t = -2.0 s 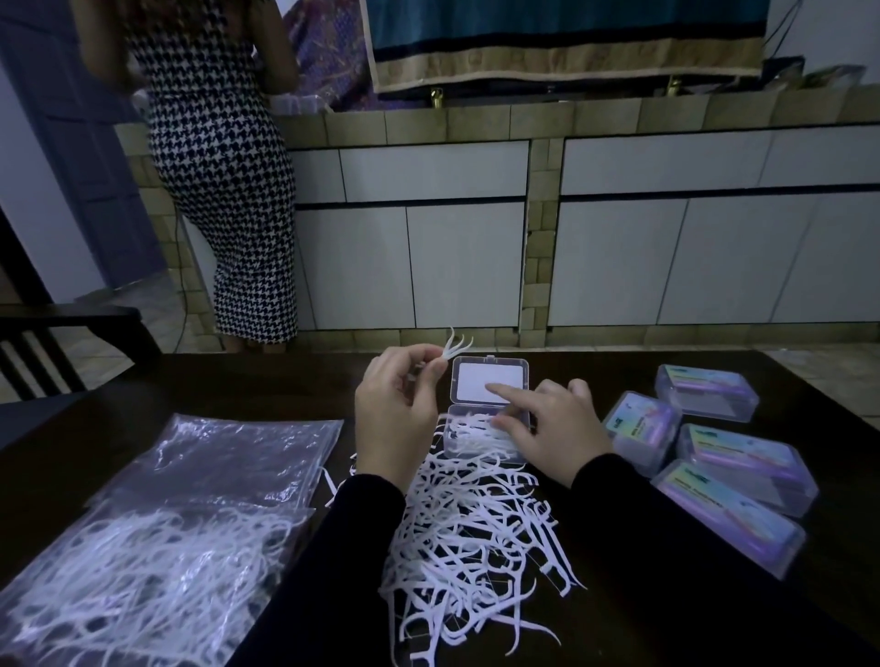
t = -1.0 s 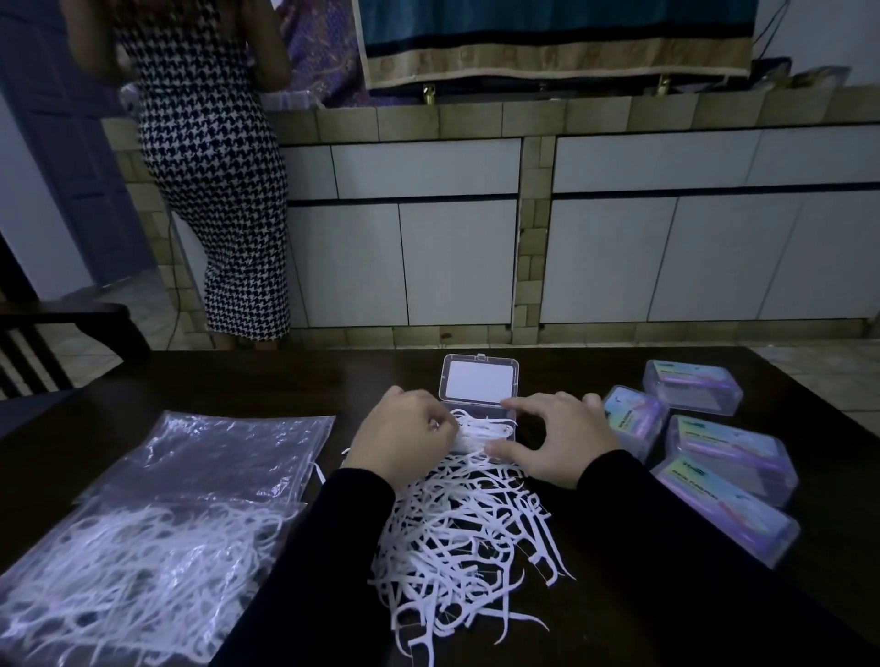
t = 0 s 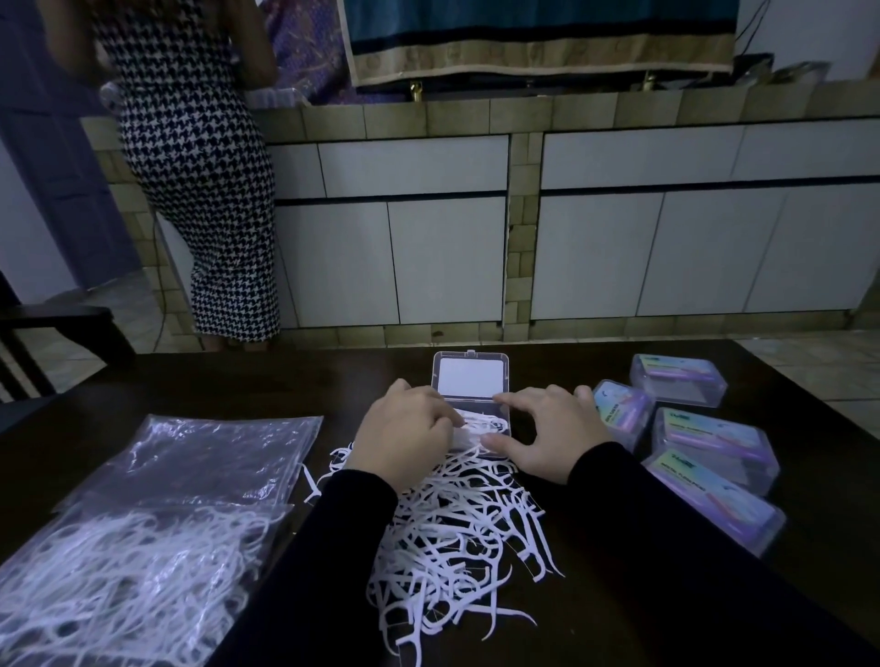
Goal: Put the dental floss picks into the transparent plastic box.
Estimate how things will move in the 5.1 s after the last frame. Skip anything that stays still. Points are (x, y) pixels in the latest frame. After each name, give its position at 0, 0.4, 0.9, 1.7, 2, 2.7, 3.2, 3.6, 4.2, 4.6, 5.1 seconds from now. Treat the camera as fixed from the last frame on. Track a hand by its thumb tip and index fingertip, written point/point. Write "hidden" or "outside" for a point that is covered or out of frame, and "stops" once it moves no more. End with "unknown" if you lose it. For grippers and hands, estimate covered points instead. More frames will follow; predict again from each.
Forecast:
small bunch of white floss picks: hidden hidden hidden hidden hidden hidden hidden hidden hidden (372, 456) (396, 388)
small bunch of white floss picks: hidden hidden hidden hidden hidden hidden hidden hidden hidden (450, 446) (484, 388)
left hand: (442, 407)/(466, 414) (439, 399)/(457, 395) (299, 451)/(323, 459) (373, 501)/(312, 513) (358, 510)/(355, 466) (373, 491)/(339, 506) (389, 499)/(332, 494) (377, 494)/(327, 509) (381, 489)/(350, 494) (378, 451)/(368, 470) (394, 395)/(395, 405)
right hand: (477, 429)/(492, 384) (476, 409)/(490, 363) (383, 419)/(365, 404) (379, 440)/(375, 443) (401, 454)/(395, 454) (410, 461)/(423, 461) (402, 472)/(416, 443) (413, 469)/(422, 451) (427, 467)/(444, 472) (439, 448)/(460, 458) (471, 385)/(485, 402)

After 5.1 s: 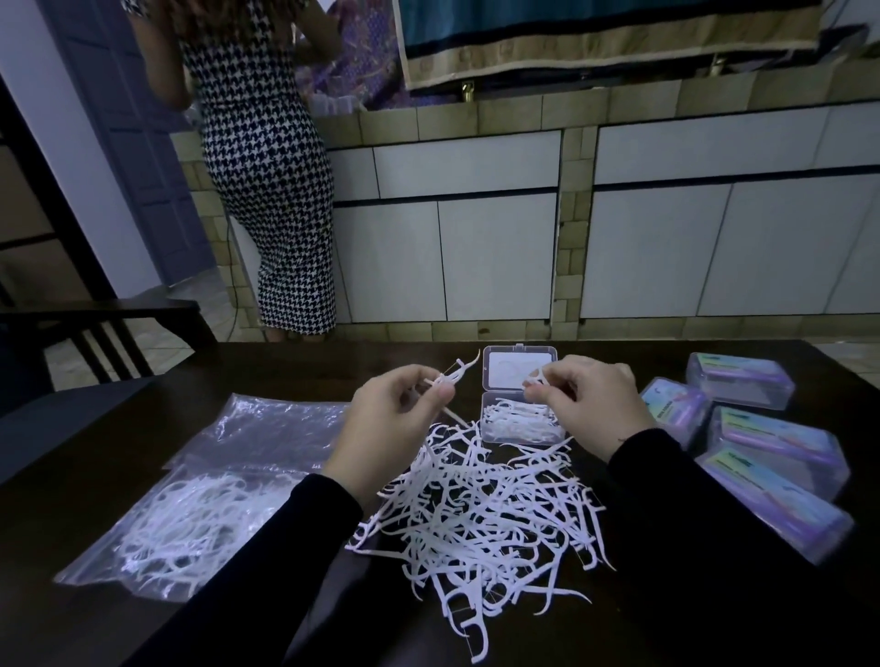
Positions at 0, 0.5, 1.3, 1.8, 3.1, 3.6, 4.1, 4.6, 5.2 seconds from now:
small bunch of white floss picks: (452, 375) (466, 316) (487, 341) (507, 385) (518, 414) hidden hidden hidden hidden
small bunch of white floss picks: (535, 380) (514, 379) hidden hidden hidden hidden hidden hidden hidden
left hand: (451, 382)/(451, 392) (468, 324)/(476, 330) (484, 350)/(489, 352) (525, 378)/(523, 383) (503, 401)/(516, 411) (522, 413)/(528, 416) (524, 507)/(512, 454) (509, 493)/(508, 462) (508, 455)/(505, 443)
right hand: (522, 377)/(536, 393) (514, 388)/(516, 385) (515, 401)/(533, 365) (522, 420)/(535, 380) (525, 420)/(539, 379) (537, 430)/(530, 424) (542, 473)/(529, 441) (541, 468)/(537, 456) (543, 452)/(552, 452)

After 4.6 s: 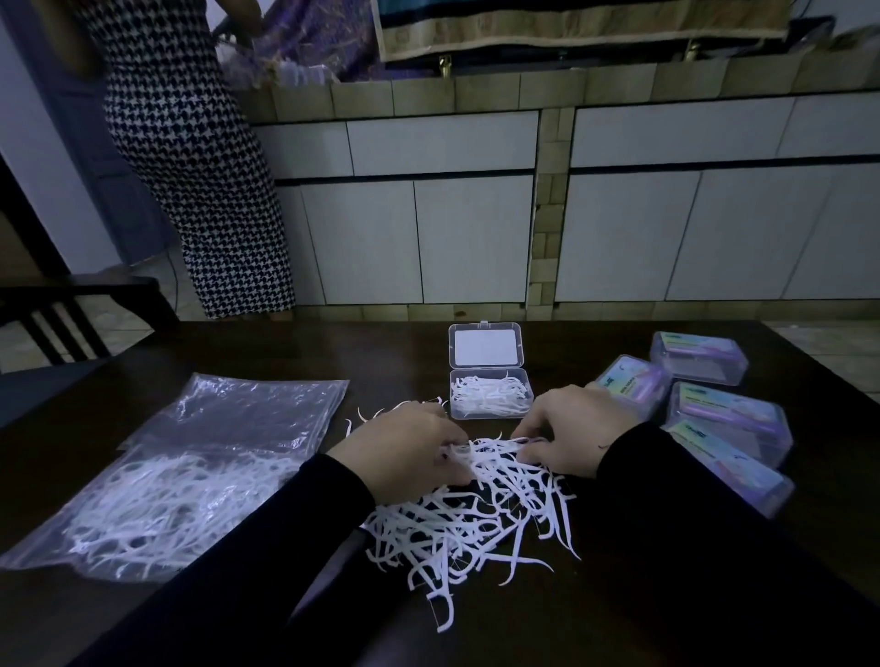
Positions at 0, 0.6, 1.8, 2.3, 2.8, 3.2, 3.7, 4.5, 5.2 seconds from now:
small bunch of white floss picks: hidden (461, 430) (474, 324) (482, 324) (480, 367) (481, 350) (491, 389) hidden hidden
small bunch of white floss picks: hidden (514, 428) (499, 369) (484, 371) (505, 382) hidden hidden hidden hidden
left hand: (476, 467)/(476, 437) (475, 430)/(473, 419) (462, 342)/(461, 341) (467, 341)/(464, 340) (481, 377)/(479, 373) (482, 358)/(480, 361) (494, 387)/(492, 383) (490, 388)/(512, 387) (442, 407)/(444, 403)
right hand: (508, 443)/(505, 431) (510, 427)/(519, 427) (510, 361)/(508, 351) (490, 368)/(490, 353) (494, 371)/(496, 362) (489, 404)/(504, 355) (487, 414)/(500, 367) stops

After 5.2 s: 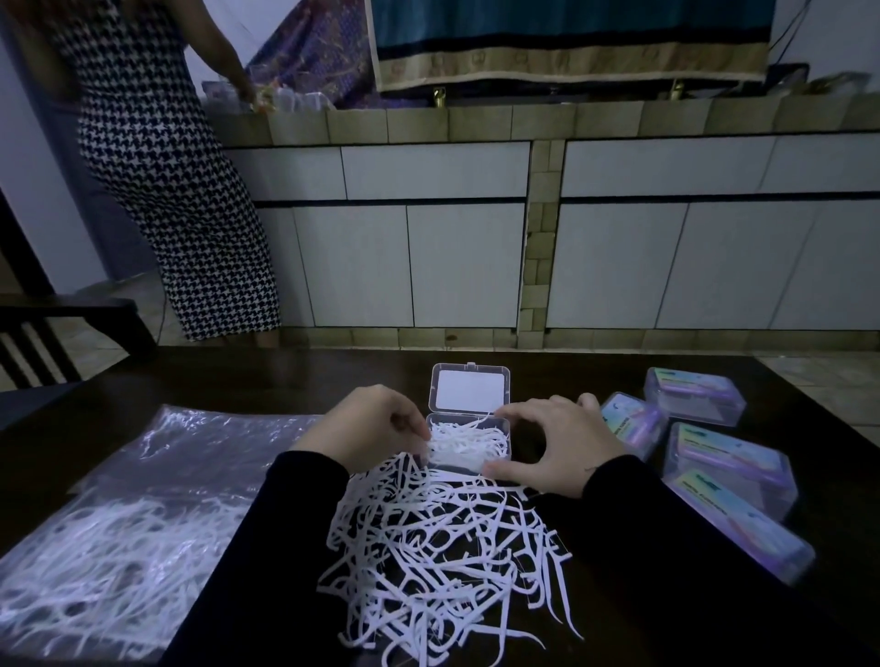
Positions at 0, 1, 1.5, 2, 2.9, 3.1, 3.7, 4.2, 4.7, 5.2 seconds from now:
left hand: (426, 448)/(429, 444) (442, 406)/(452, 407) (442, 415)/(452, 416) (461, 429)/(465, 419) (453, 427)/(452, 421) (425, 396)/(434, 396) (341, 484)/(323, 462) (330, 544)/(297, 514) (326, 551)/(301, 515) (321, 558)/(310, 531)
right hand: (477, 460)/(491, 404) (477, 458)/(492, 404) (475, 458)/(492, 403) (476, 458)/(491, 402) (479, 453)/(495, 399) (476, 446)/(494, 385) (377, 499)/(379, 463) (356, 489)/(317, 466) (366, 468)/(290, 466) (354, 487)/(340, 490)

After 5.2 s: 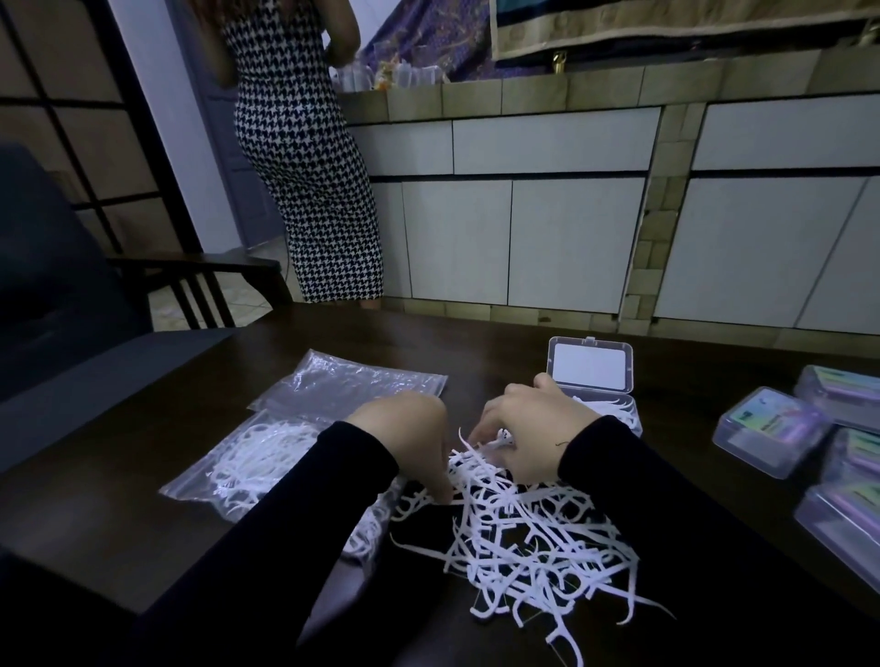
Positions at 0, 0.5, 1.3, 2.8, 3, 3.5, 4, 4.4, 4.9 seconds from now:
small bunch of white floss picks: hidden (474, 449) (511, 416) (587, 348) (587, 350) (597, 367) (580, 402) hidden hidden
small bunch of white floss picks: hidden (516, 436) (608, 440) (587, 408) hidden hidden hidden hidden hidden
left hand: (449, 497)/(437, 474) (464, 451)/(471, 449) (500, 406)/(508, 404) (562, 355)/(568, 350) (563, 357)/(564, 354) (582, 369)/(580, 368) (582, 396)/(582, 362) (560, 350)/(562, 351) (619, 402)/(621, 384)
right hand: (478, 442)/(463, 443) (500, 436)/(503, 430) (596, 451)/(599, 450) (580, 393)/(588, 370) (586, 391)/(610, 391) (589, 426)/(622, 366) (610, 427)/(617, 376) (600, 429)/(606, 378) (595, 438)/(608, 382)

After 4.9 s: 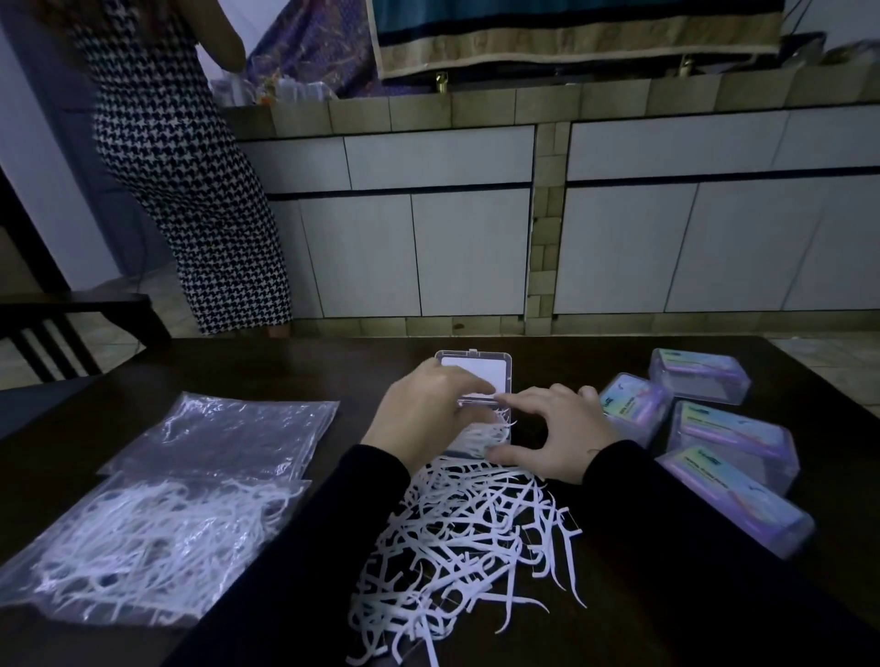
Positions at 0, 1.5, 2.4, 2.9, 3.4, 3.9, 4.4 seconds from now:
left hand: (495, 406)/(498, 389) (444, 402)/(461, 401) (503, 416)/(514, 401) (455, 396)/(461, 387) (442, 418)/(435, 417) (439, 407)/(431, 413) (373, 630)/(380, 548)
right hand: (480, 444)/(492, 387) (482, 445)/(492, 387) (484, 440)/(491, 387) (482, 443)/(493, 386) (483, 443)/(493, 386) (480, 424)/(492, 357) outside/(455, 576)

